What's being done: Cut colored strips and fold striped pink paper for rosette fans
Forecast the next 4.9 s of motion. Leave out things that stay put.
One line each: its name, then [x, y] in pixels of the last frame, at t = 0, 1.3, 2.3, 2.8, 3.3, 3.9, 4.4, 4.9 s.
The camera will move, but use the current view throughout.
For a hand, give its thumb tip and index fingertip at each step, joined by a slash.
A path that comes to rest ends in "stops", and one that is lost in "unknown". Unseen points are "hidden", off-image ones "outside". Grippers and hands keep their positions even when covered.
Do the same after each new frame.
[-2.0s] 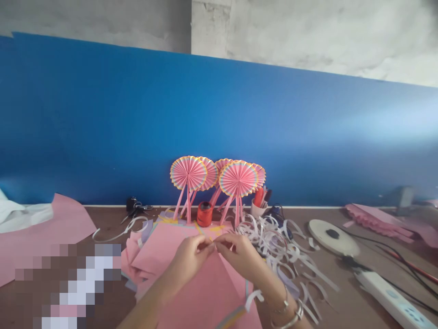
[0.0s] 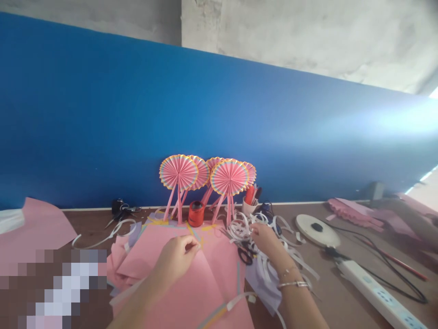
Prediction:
white tape backing strip: [130, 290] [129, 291] [129, 289] [131, 290] [133, 289] [139, 287] [143, 283] [147, 278]
left hand: [197, 245]/[197, 256] [198, 246]/[198, 257] [199, 247]/[198, 259] [199, 248]/[198, 258] [202, 246]/[200, 259] [205, 246]/[203, 249] stops
right hand: [255, 234]/[248, 229] [255, 230]/[250, 235] [255, 231]/[249, 228] [254, 232]/[250, 235] [256, 228]/[252, 229] [208, 253]/[204, 254] [208, 244]/[207, 249] [209, 246]/[203, 250]

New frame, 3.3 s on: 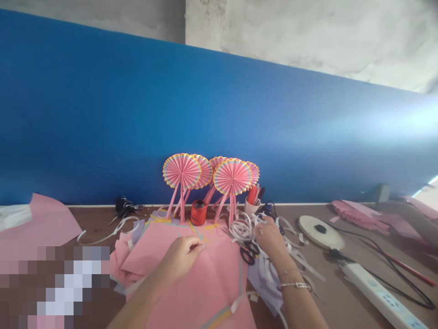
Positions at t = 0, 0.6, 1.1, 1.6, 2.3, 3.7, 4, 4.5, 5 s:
pink paper sheet with striped edge: [188, 292] [194, 293] [193, 291] [192, 293] [192, 294] [199, 291] [206, 300] [203, 307] [204, 308]
white tape backing strip: [137, 285] [143, 284] [147, 280] [150, 275] [151, 273] [153, 233] [113, 214] [138, 226] [137, 230]
left hand: [204, 244]/[203, 257] [208, 244]/[206, 247] [202, 241]/[206, 244] [202, 240]/[206, 245] [201, 240]/[205, 246] [125, 218]/[127, 221] [110, 210]/[110, 213] [166, 230]/[173, 228] [189, 241]/[192, 243]
right hand: [258, 228]/[255, 229] [211, 252]/[207, 252] [211, 243]/[210, 248] [211, 245]/[206, 249] [211, 245]/[205, 249] [240, 267]/[239, 268] [245, 268]/[246, 273] [246, 273]/[239, 269] [244, 268]/[232, 260]

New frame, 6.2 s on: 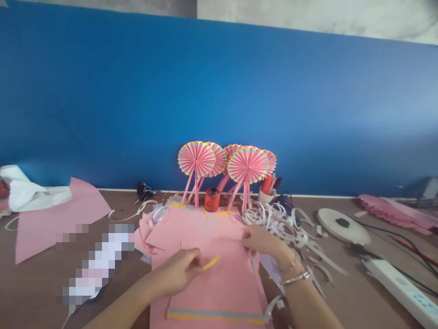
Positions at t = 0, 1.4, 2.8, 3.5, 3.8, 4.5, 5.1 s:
pink paper sheet with striped edge: [216, 281] [208, 278] [207, 277] [209, 279] stops
yellow paper strip: [211, 263] [193, 242] [194, 244] stops
left hand: [198, 267]/[197, 273] [180, 240]/[184, 236] [179, 242]/[186, 240] [201, 265]/[207, 268] [202, 269]/[211, 266] [200, 275]/[212, 263] [203, 270]/[212, 266]
right hand: [246, 245]/[245, 248] [209, 244]/[200, 234] [208, 245]/[200, 236] [214, 244]/[204, 233] [234, 218]/[229, 216] [222, 222]/[219, 223] [222, 218]/[224, 220]

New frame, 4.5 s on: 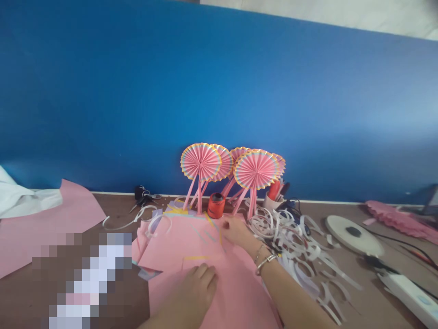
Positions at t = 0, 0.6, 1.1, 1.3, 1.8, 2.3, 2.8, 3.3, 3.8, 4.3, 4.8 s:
yellow paper strip: [219, 232] [218, 241] [214, 252] [210, 247] [215, 248] [213, 254] [212, 254] [213, 256] [217, 256] [217, 256] [221, 256]
left hand: [205, 292]/[218, 277] [208, 287]/[218, 283] [206, 260]/[207, 265] [206, 253]/[206, 263] [201, 267]/[211, 267] [201, 273]/[209, 270] [201, 272]/[211, 266] [199, 276]/[208, 268] [200, 274]/[210, 263] stops
right hand: [227, 230]/[224, 231] [230, 229]/[231, 231] [219, 250]/[217, 250] [209, 255]/[208, 251] [226, 248]/[219, 250] [224, 253]/[213, 248] [224, 254]/[214, 250] [225, 252]/[214, 251] [232, 252]/[224, 251] [234, 254]/[224, 250] [241, 251]/[232, 248]

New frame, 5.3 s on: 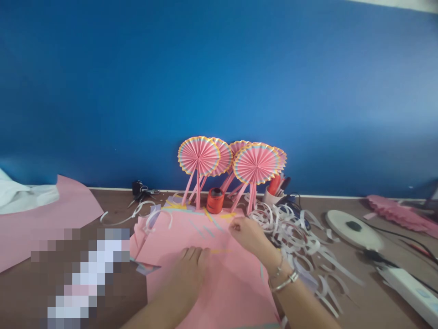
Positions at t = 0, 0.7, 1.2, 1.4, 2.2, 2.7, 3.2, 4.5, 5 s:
pink paper sheet with striped edge: [219, 291] [211, 295] [219, 298] [221, 300] [220, 300] [216, 300] stops
yellow paper strip: [216, 252] [218, 260] [220, 261] [224, 262] [221, 263] [217, 262] [213, 261] [210, 261] [209, 261]
yellow paper strip: [210, 218] [211, 216] [239, 257] [239, 251] [228, 232] [235, 247] [237, 263] stops
left hand: [194, 268]/[208, 256] [209, 282]/[216, 279] [209, 285]/[221, 277] [213, 269]/[221, 272] [222, 230]/[223, 236] [233, 297]/[238, 283] [229, 290]/[237, 284] [229, 296]/[235, 284] [228, 297]/[236, 286]
right hand: [236, 227]/[232, 232] [221, 218]/[219, 220] [254, 258]/[254, 262] [254, 254]/[254, 257] [233, 233]/[231, 237] [243, 245]/[242, 249] [247, 261]/[244, 267] [251, 259]/[248, 264] [254, 263]/[252, 265]

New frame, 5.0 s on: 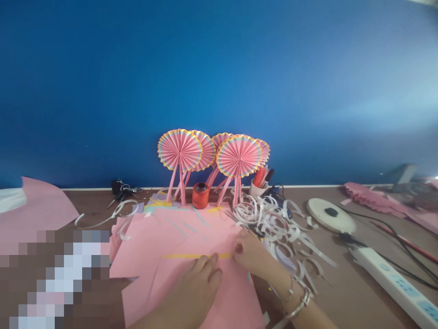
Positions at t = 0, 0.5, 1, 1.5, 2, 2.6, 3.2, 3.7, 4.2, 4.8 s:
pink paper sheet with striped edge: [198, 295] [200, 295] [200, 294] [199, 287] [200, 287] [200, 286] [199, 287] [201, 289] stops
yellow paper strip: [174, 256] [174, 256] [174, 256] [164, 253] [164, 252] [165, 252] [172, 253] [175, 254] stops
yellow paper strip: [194, 256] [194, 256] [194, 256] [208, 247] [208, 245] [208, 247] [207, 252] [206, 252] [205, 253] [202, 251]
yellow paper strip: [224, 256] [230, 256] [227, 256] [226, 247] [224, 244] [223, 245] [225, 253] [226, 252] [227, 251] [219, 251]
light blue paper strip: [200, 218] [200, 218] [200, 218] [200, 218] [200, 218] [200, 218] [200, 218] [198, 218] [187, 231] [187, 238]
left hand: [212, 289]/[221, 277] [208, 286]/[219, 274] [209, 284]/[219, 275] [201, 251]/[205, 254] [200, 251]/[205, 255] [201, 251]/[205, 254] [211, 274]/[211, 277] unknown
right hand: [239, 254]/[237, 256] [243, 245]/[246, 253] [239, 257]/[239, 257] [234, 249]/[230, 247] [234, 245]/[231, 249] [238, 232]/[230, 231] [213, 220]/[211, 224] [210, 225]/[208, 227] [206, 232]/[203, 235] [205, 237]/[203, 240]

